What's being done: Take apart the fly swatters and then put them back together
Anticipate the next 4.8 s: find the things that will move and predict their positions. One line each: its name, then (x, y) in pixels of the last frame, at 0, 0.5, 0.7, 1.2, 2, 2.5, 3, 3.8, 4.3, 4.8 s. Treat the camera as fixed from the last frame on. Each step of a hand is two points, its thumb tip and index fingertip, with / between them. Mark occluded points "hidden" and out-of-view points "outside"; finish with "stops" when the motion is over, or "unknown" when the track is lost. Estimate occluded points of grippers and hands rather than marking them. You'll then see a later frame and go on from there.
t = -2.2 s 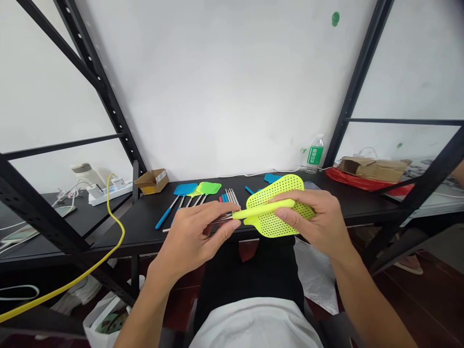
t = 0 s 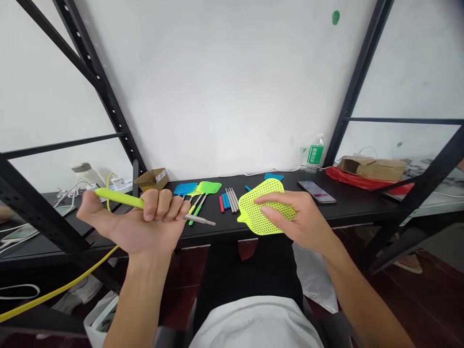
yellow-green swatter head: (265, 207) (256, 214) (254, 218) (258, 227) (259, 230) (258, 230) (255, 231) (252, 225) (259, 229) (260, 231)
yellow-green swatter handle: (130, 200) (119, 210) (117, 211) (116, 215) (111, 216) (109, 216) (106, 216) (103, 217) (114, 215) (111, 217)
telescopic metal rod: (194, 218) (193, 219) (192, 218) (192, 221) (189, 223) (187, 223) (185, 221) (183, 219) (188, 224) (187, 227)
left hand: (92, 196)/(145, 218) (80, 201)/(130, 227) (77, 203)/(128, 227) (65, 209)/(115, 230) (64, 206)/(109, 230) (60, 205)/(107, 230) (57, 206)/(106, 230) (50, 210)/(105, 229) (70, 201)/(112, 229) (67, 201)/(106, 234)
right hand: (265, 210)/(254, 206) (265, 216)/(257, 179) (263, 222)/(254, 200) (267, 233)/(274, 228) (268, 238)/(283, 234) (267, 237)/(282, 233) (264, 239)/(277, 233) (260, 233)/(274, 230) (260, 236)/(256, 230) (261, 240)/(256, 233)

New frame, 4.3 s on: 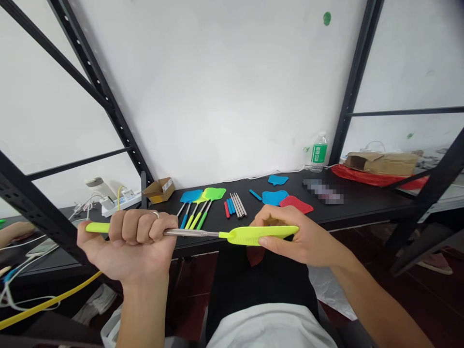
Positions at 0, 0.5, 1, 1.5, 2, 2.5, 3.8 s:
yellow-green swatter head: (260, 235) (261, 237) (274, 231) (326, 206) (317, 203) (312, 205) hidden
yellow-green swatter handle: (122, 229) (119, 231) (123, 237) (202, 218) (209, 217) (200, 216) (208, 251)
telescopic metal rod: (191, 233) (191, 237) (202, 236) (260, 213) (258, 211) (251, 212) (266, 248)
left hand: (82, 218)/(120, 243) (80, 220)/(115, 247) (80, 225)/(117, 236) (193, 207)/(189, 238) (209, 220)/(205, 232) (198, 220)/(197, 220) (223, 253)/(227, 252)
right hand: (262, 242)/(258, 236) (262, 247)/(258, 240) (274, 233)/(267, 226) (329, 178)/(330, 178) (319, 173)/(319, 175) (316, 174)/(313, 176) unknown

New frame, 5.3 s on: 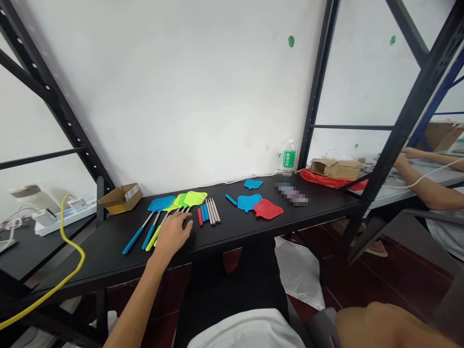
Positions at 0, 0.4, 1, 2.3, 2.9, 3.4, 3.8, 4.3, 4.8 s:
red swatter handle: (200, 217) (200, 217) (199, 219) (197, 223) stops
telescopic metal rod: (216, 210) (216, 210) (216, 210) (216, 210) (216, 210) (216, 212) (219, 212) (222, 217) (229, 204)
left hand: (191, 220)/(191, 215) (202, 224)/(202, 219) (200, 226)/(201, 219) (201, 226)/(202, 218) (201, 226)/(202, 217) (201, 226)/(202, 218) (201, 226)/(202, 218) (200, 226)/(201, 221) (200, 226)/(201, 224)

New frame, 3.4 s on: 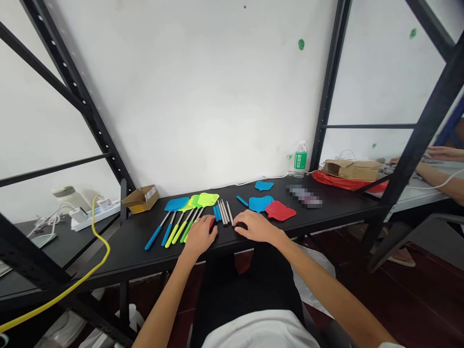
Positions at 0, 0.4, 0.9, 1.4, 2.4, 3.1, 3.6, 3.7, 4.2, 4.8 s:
telescopic metal rod: (230, 213) (232, 213) (235, 218) (241, 204) (243, 213) (235, 215) stops
right hand: (236, 229)/(231, 225) (237, 226)/(236, 228) (242, 224)/(247, 227) (244, 208)/(248, 216) (242, 210)/(242, 213) (247, 204)/(240, 210) (245, 207)/(246, 207) (244, 207)/(245, 208) (245, 205)/(245, 207) (248, 205)/(245, 206)

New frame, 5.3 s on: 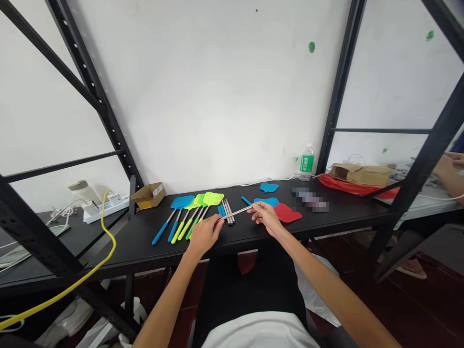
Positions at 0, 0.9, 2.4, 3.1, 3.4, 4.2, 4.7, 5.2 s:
red swatter handle: (215, 225) (216, 231) (163, 216) (156, 219) (150, 220) (167, 225) (189, 228) hidden
telescopic metal rod: (239, 212) (233, 224) (232, 202) (240, 202) (241, 202) (243, 206) (239, 219) (221, 210)
left hand: (223, 221)/(223, 220) (229, 228)/(228, 223) (188, 212)/(193, 207) (173, 214)/(172, 215) (167, 215)/(167, 214) (213, 214)/(212, 216) (235, 221)/(235, 222) (218, 213)/(218, 211)
right hand: (253, 203)/(253, 208) (241, 217)/(248, 230) (283, 193)/(281, 197) (304, 188)/(306, 199) (314, 185)/(317, 196) (270, 197)/(276, 210) (242, 219)/(248, 231) (281, 201)/(285, 193)

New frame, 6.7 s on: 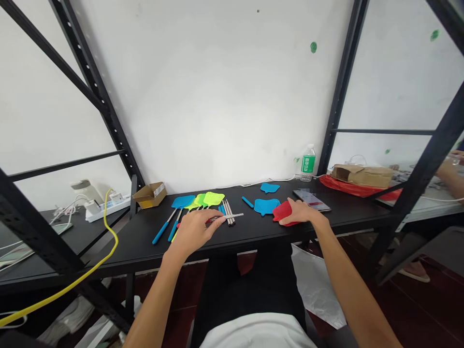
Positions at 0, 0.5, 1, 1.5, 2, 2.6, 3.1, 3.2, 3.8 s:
red swatter handle: (179, 225) (178, 226) (177, 228) (168, 238) (156, 251) (148, 248) (154, 248) stops
telescopic metal rod: (227, 217) (227, 217) (226, 221) (229, 217) (225, 222) (217, 223) (220, 219) stops
red swatter head: (284, 212) (288, 206) (278, 197) (274, 200) (272, 202) (262, 203) (267, 203) (268, 205) (267, 207)
left hand: (224, 217)/(224, 220) (225, 218)/(223, 220) (228, 222)/(214, 232) (230, 222)/(214, 237) (225, 225)/(210, 241) (219, 226)/(207, 233) (223, 226)/(212, 232) (224, 226)/(212, 230) (225, 227)/(216, 223)
right hand: (280, 222)/(289, 197) (285, 215)/(288, 190) (271, 209)/(278, 174) (263, 213)/(278, 172) (259, 212)/(277, 173) (252, 215)/(267, 177) (253, 216)/(270, 175) stops

